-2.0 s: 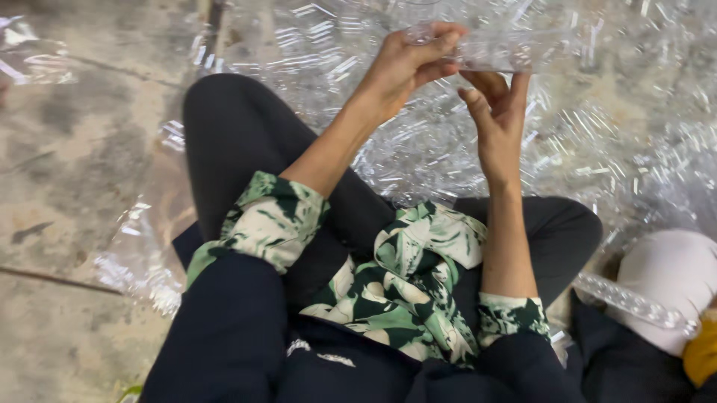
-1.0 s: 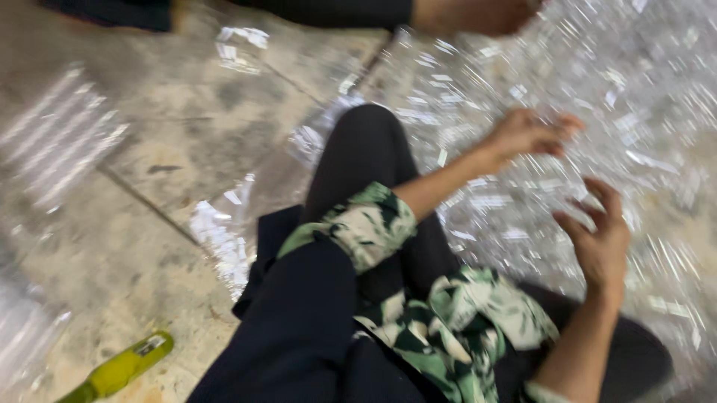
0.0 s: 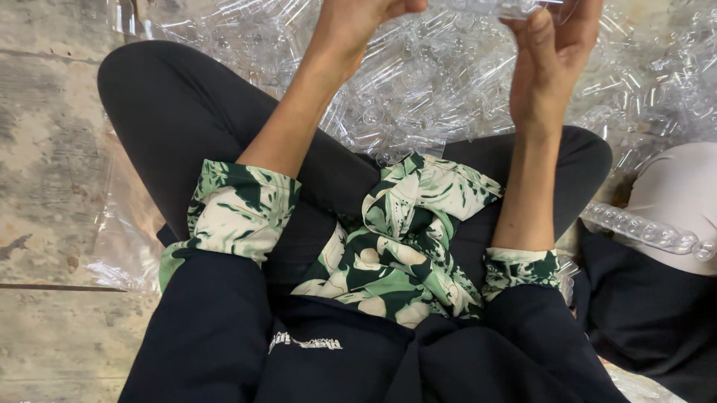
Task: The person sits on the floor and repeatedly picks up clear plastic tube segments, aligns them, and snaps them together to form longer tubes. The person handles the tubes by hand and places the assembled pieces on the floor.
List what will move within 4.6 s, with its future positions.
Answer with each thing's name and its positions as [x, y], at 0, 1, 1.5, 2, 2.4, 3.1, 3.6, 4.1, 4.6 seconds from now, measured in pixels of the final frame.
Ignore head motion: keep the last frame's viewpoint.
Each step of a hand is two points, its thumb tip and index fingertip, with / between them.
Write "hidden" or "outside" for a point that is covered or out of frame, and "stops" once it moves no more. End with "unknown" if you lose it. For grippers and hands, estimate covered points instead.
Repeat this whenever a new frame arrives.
clear plastic tube: [476, 6] outside outside [495, 6] outside outside outside outside outside
short clear plastic tube segment: hidden hidden hidden [555, 14] [552, 1] hidden hidden hidden [531, 3]
left hand: outside [487, 25]/[489, 1] [482, 43]/outside [462, 73]/[471, 31] [457, 74]/[463, 41] [479, 27]/[484, 9] [482, 23]/outside [496, 26]/outside [475, 36]/[475, 31]
right hand: [535, 25]/outside outside [521, 11]/outside [568, 33]/outside [565, 39]/outside [533, 11]/outside [482, 17]/outside [528, 5]/outside [525, 35]/outside

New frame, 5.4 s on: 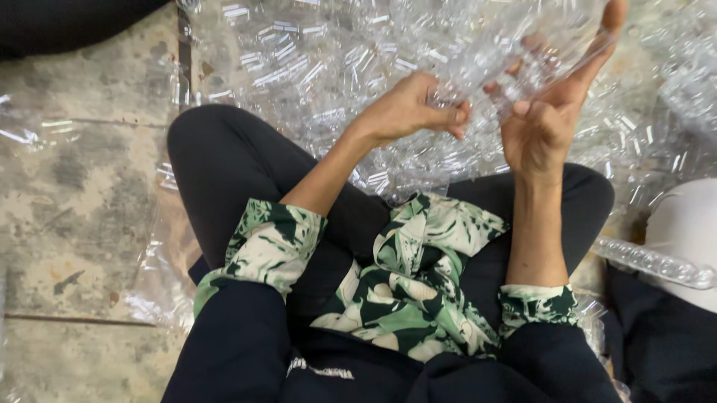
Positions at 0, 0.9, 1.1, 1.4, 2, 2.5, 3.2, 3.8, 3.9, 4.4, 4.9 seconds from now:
clear plastic tube: [487, 62] [447, 60] [450, 61] [446, 66] [468, 61] [468, 69] [470, 81] [474, 90] [481, 98] [485, 126] [472, 108]
short clear plastic tube segment: [549, 69] [519, 104] [523, 100] [528, 103] [543, 96] [542, 96] [549, 96] [628, 85] [653, 86] [636, 102] [625, 101]
left hand: [466, 116]/[467, 115] [448, 86]/[443, 93] [446, 89]/[444, 90] [439, 92]/[437, 85] [448, 97]/[446, 92] [449, 105]/[444, 100] [446, 112]/[442, 103] [439, 110]/[437, 105] [440, 116]/[439, 113] [436, 134]/[439, 135] [433, 127]/[434, 124]
right hand: [515, 105]/[613, 19] [491, 109]/[536, 65] [496, 104]/[542, 57] [517, 102]/[548, 52] [618, 73]/[564, 41] [618, 72]/[562, 34] [625, 74]/[569, 38] [704, 79]/[674, 28] outside/[716, 35] outside [715, 113]/outside

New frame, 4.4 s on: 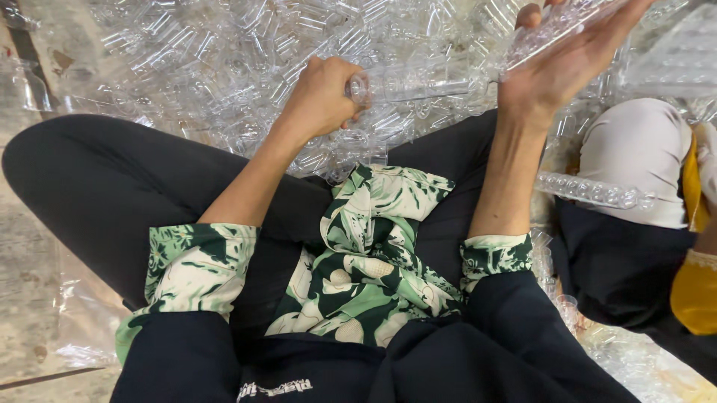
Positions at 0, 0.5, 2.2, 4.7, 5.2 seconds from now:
clear plastic tube: [412, 81] [396, 63] [390, 66] hidden [353, 69]
short clear plastic tube segment: [555, 31] [545, 32] hidden [465, 104] [471, 113]
left hand: [363, 98]/[367, 99] [358, 91]/[359, 87] [421, 94]/[421, 65] [384, 60]/[384, 57] [399, 101]/[404, 84]
right hand: [645, 17]/outside [626, 32]/outside unknown

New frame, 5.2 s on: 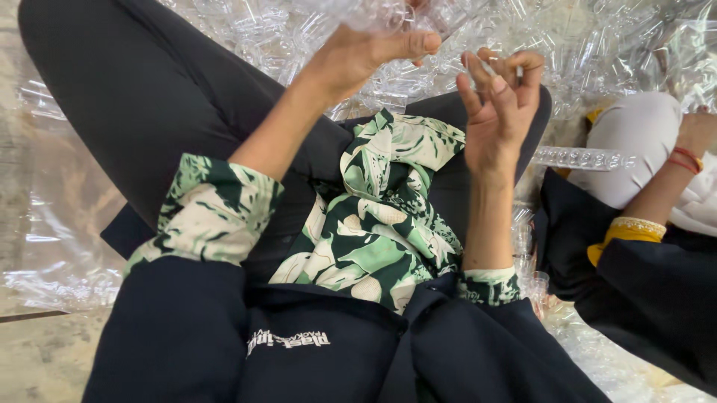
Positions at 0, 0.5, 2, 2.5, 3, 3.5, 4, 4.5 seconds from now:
clear plastic tube: [387, 11] [454, 112] [452, 78] [420, 76] [385, 74] [347, 71] [344, 76] [343, 77]
short clear plastic tube segment: [493, 69] hidden hidden hidden [403, 68] [392, 89] [384, 92] [382, 97]
left hand: [430, 46]/[429, 38] [440, 136]/[447, 93] [424, 118]/[430, 66] [308, 38]/[292, 53] unknown
right hand: [493, 77]/[512, 58] [453, 129]/[459, 119] [495, 74]/[502, 46] unknown

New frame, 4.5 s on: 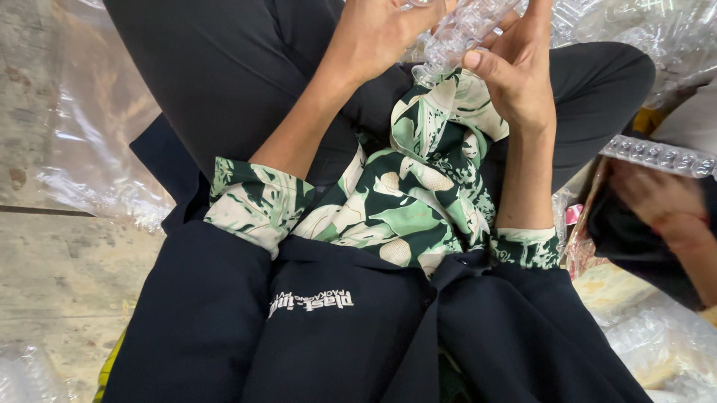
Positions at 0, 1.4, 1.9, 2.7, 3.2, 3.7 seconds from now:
clear plastic tube: [417, 3] outside [546, 38] [618, 159] [588, 193] [612, 154]
left hand: [444, 3]/[429, 8] [406, 24]/outside [394, 73]/[424, 41] [451, 155]/[498, 116] [556, 234]/[630, 184] [535, 135]/[576, 85]
right hand: [466, 58]/outside [649, 25]/outside [601, 52]/[674, 11] [580, 161]/[638, 144] [523, 162]/[542, 152] [536, 169]/[561, 166]

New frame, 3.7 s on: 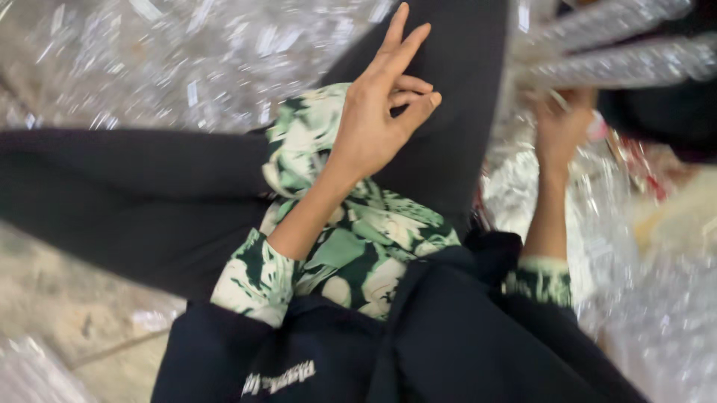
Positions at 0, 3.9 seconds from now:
clear plastic tube: [599, 28] [512, 53]
left hand: [427, 99]/[422, 30] [259, 79]/[266, 82]
right hand: [536, 94]/[564, 73] [309, 89]/[304, 76]

